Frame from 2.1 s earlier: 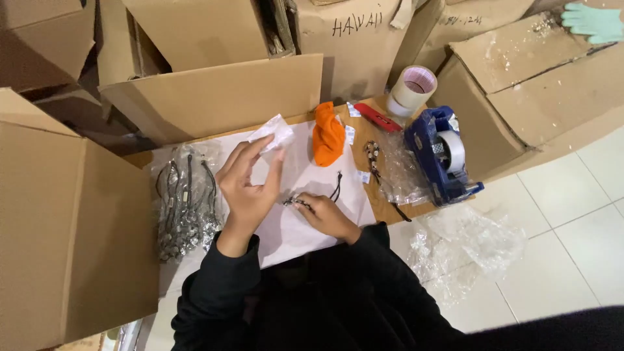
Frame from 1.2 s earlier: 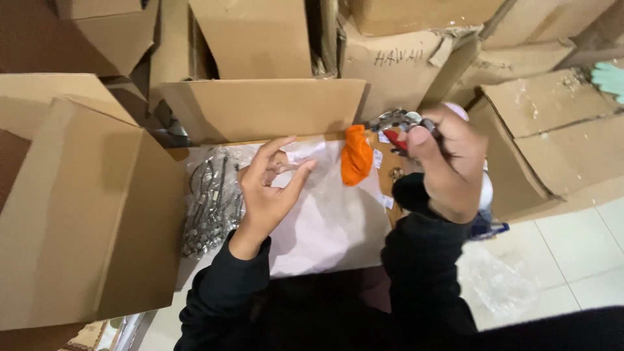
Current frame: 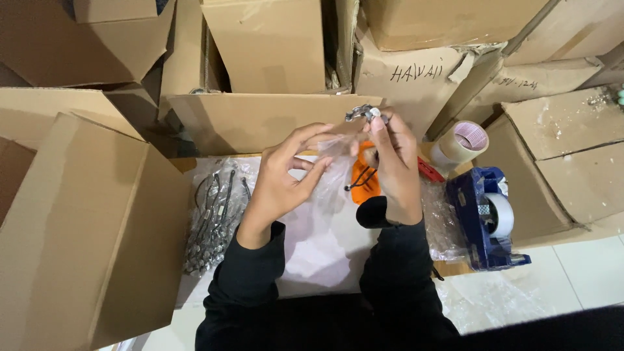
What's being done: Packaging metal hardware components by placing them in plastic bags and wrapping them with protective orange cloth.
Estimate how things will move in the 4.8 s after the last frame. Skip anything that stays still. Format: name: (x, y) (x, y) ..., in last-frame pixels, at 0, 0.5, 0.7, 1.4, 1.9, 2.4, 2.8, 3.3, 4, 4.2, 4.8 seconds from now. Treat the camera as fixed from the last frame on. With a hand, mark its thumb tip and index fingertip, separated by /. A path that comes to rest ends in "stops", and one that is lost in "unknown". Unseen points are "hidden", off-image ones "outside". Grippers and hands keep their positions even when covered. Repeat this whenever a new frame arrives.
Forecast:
small clear plastic bag: (333, 146) (333, 145) (325, 133) (326, 151) (345, 157) (342, 155) (339, 155) (343, 150) (356, 158) (352, 162) (354, 168)
black cord necklace with metal beads: (369, 116) (376, 118) (376, 122) (380, 128) (395, 150) (377, 150) (371, 160) (373, 168) (384, 152) stops
left hand: (326, 156)/(329, 123) (334, 162)/(334, 122) (318, 148)/(307, 111) (332, 155)/(319, 126) (347, 156)/(344, 148) (340, 153)/(339, 151) (336, 150)/(336, 147) (341, 162)/(347, 157) (356, 158)/(361, 152) (358, 156)/(360, 150) (366, 162)/(369, 154)
right hand: (378, 121)/(367, 130) (387, 120)/(373, 131) (388, 125)/(375, 136) (384, 133)/(371, 140) (401, 147)/(395, 156) (376, 145)/(377, 164) (369, 162)/(375, 181) (372, 170)/(380, 196) (373, 147)/(384, 138) (368, 156)/(377, 137) (372, 143)/(378, 136)

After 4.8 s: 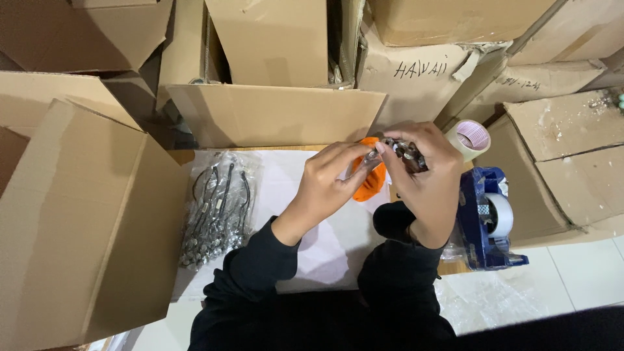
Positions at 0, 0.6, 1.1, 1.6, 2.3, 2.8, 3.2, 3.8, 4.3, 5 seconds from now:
small clear plastic bag: (359, 164) (355, 161) (353, 162) (353, 166) (363, 165) (359, 160) (361, 170) (352, 184) (362, 166) (359, 155)
black cord necklace with metal beads: (393, 150) (383, 156) (385, 159) (374, 160) (380, 157) (380, 156) (375, 165) (372, 165) (375, 161) (372, 153)
left hand: (370, 158)/(374, 150) (367, 166)/(371, 146) (370, 164)/(368, 144) (375, 181)/(382, 162) (384, 185)/(389, 162) (368, 162)/(381, 158) (374, 179)/(375, 176) (371, 176)/(376, 171) (372, 185)/(380, 160) (370, 167)/(377, 158)
right hand: (378, 139)/(385, 132) (375, 147)/(385, 148) (373, 154)/(376, 150) (378, 154)/(380, 153) (393, 150)/(394, 152) (392, 159)/(391, 149) (392, 153)/(394, 151) (369, 170)/(372, 153) (384, 143)/(383, 138) (383, 155)/(390, 142)

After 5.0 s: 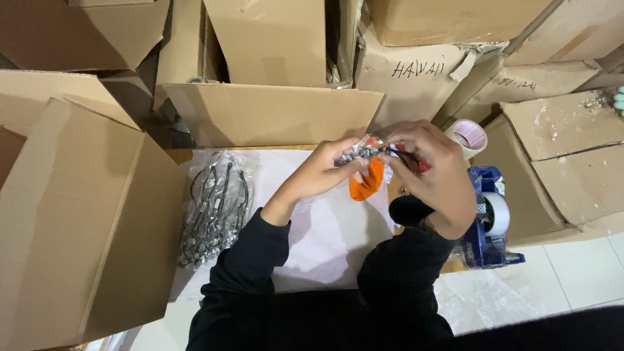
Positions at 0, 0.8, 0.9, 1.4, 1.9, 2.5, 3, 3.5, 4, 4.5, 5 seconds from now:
small clear plastic bag: (357, 154) (360, 170) (360, 172) (362, 173) (361, 170) (360, 170) (370, 158) (359, 160) (356, 173) (356, 173) (349, 173)
black cord necklace with metal beads: (371, 152) (368, 168) (368, 171) (374, 173) (374, 170) (366, 170) (376, 155) (373, 153) (362, 170) (364, 166) (356, 165)
left hand: (368, 166)/(375, 157) (380, 191)/(382, 177) (379, 192)/(385, 179) (375, 191)/(381, 180) (374, 197)/(383, 174) (374, 183)/(384, 169) (368, 167)/(379, 149) (368, 165)/(378, 148) (377, 179)/(383, 169) (377, 183)/(383, 174) (371, 176)/(376, 170)
right hand: (382, 154)/(389, 141) (389, 156)/(380, 155) (394, 157)/(383, 160) (391, 162)/(394, 164) (394, 162)/(397, 160) (385, 162)/(380, 164) (383, 146)/(387, 143) (399, 152)/(401, 148) (374, 150)/(380, 147) (391, 154)/(395, 153) (393, 139)/(403, 134)

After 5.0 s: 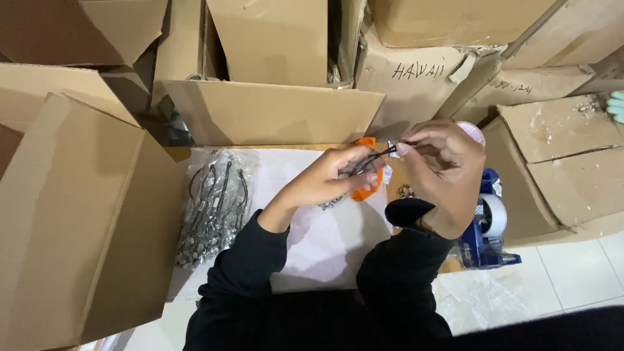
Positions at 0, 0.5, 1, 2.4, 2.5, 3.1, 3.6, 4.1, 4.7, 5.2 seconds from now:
small clear plastic bag: (353, 174) (355, 170) (348, 168) (361, 148) (361, 145) (352, 152) (350, 163) (315, 135) (323, 142) (328, 143)
black cord necklace with metal beads: (361, 166) (358, 166) (348, 166) (346, 180) (346, 177) (344, 179) (349, 189) (325, 161) (333, 166) (338, 167)
left hand: (375, 177)/(381, 171) (374, 174)/(383, 167) (365, 169)/(373, 130) (362, 157)/(366, 152) (360, 153)/(364, 146) (352, 143)/(342, 122) (351, 146)/(369, 130) (316, 125)/(327, 112) (323, 129)/(331, 114) (329, 131)/(335, 116)
right hand: (399, 141)/(409, 136) (383, 141)/(394, 137) (356, 147)/(370, 139) (390, 113)/(411, 95) (387, 115)/(409, 94) (370, 125)/(376, 135) (404, 160)/(418, 146) (547, 272)/(551, 270) (501, 239)/(518, 264) (515, 237)/(506, 248)

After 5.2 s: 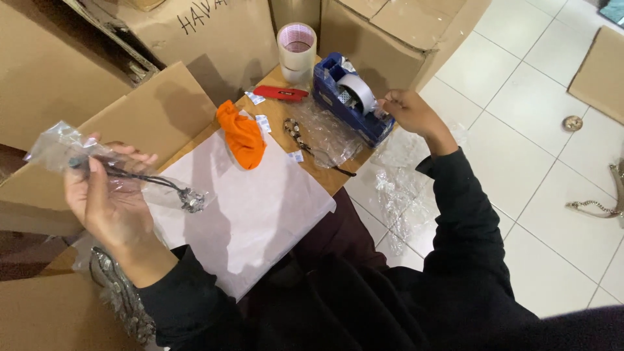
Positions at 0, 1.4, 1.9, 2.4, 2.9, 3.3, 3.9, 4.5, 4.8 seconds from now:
small clear plastic bag: (115, 170) (127, 173) (125, 170) (131, 169) (136, 167) (143, 165) (139, 166) stops
black cord necklace with metal beads: (151, 179) (157, 181) (157, 179) (160, 176) (165, 176) (171, 175) (167, 176) stops
left hand: (98, 161)/(96, 140) (108, 162)/(107, 139) (105, 160)/(106, 137) (113, 158)/(114, 138) (119, 156)/(123, 136) (128, 153)/(131, 134) (124, 155)/(126, 135) stops
right hand: (378, 101)/(380, 114) (399, 109)/(415, 104) (399, 115)/(415, 118) (403, 124)/(420, 119) (399, 124)/(405, 124) (407, 120)/(399, 129) (403, 113)/(397, 124) (396, 120)/(395, 136) (399, 118)/(396, 133)

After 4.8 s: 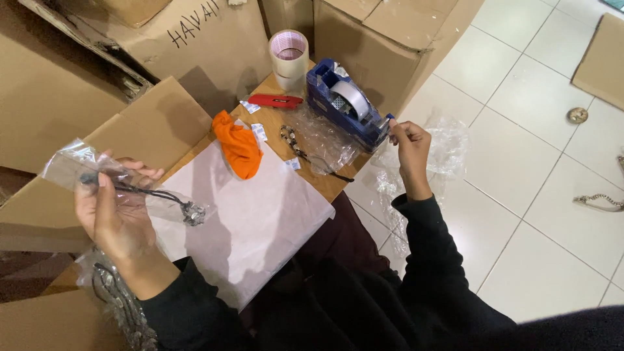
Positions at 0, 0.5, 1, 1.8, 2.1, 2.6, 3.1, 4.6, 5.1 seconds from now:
small clear plastic bag: (123, 186) (115, 187) (121, 181) (126, 177) (125, 176) (122, 179) (117, 181) (106, 186) (103, 187)
black cord necklace with metal beads: (153, 193) (147, 193) (152, 188) (155, 184) (153, 183) (151, 185) (148, 187) (137, 192) (134, 193)
left hand: (108, 176)/(108, 155) (99, 176)/(102, 156) (106, 171)/(107, 153) (113, 167)/(115, 150) (112, 166)/(115, 150) (109, 170)/(110, 153) (104, 171)/(105, 154) (91, 176)/(96, 158) (90, 179)/(90, 160)

